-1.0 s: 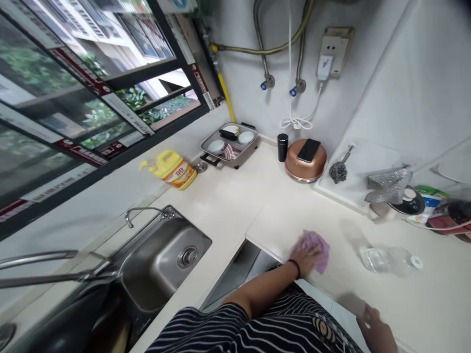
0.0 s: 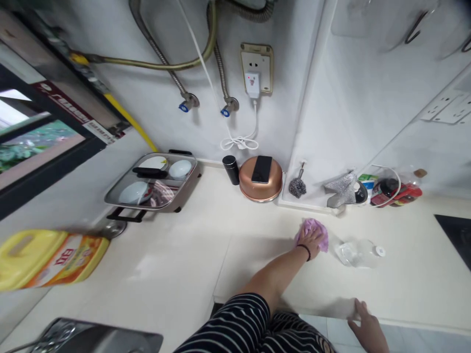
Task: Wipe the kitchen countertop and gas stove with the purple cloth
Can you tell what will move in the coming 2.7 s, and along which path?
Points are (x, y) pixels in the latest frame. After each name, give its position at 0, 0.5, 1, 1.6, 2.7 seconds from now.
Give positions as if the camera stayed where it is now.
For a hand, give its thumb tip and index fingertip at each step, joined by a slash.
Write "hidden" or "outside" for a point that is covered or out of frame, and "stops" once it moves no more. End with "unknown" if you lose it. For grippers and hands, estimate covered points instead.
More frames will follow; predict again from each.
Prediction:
purple cloth: (313, 235) (315, 227) (281, 219) (280, 243) (244, 276)
left hand: (321, 247)/(325, 234) (323, 238)/(327, 227) (287, 227)/(287, 214) (287, 255)/(287, 238) (255, 290)/(252, 269)

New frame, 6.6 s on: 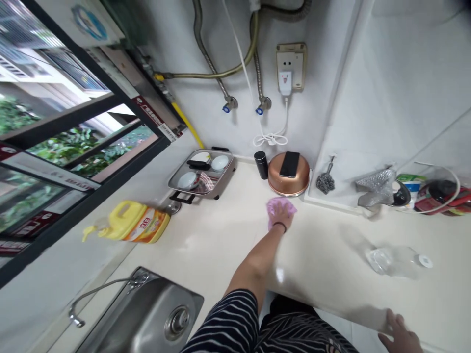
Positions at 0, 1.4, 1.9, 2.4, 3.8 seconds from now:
purple cloth: (280, 210) (286, 224) (210, 247) (323, 281) (335, 254)
left hand: (293, 215)/(289, 205) (290, 230)/(294, 217) (217, 250)/(214, 240) (331, 295)/(332, 275) (336, 269)/(346, 257)

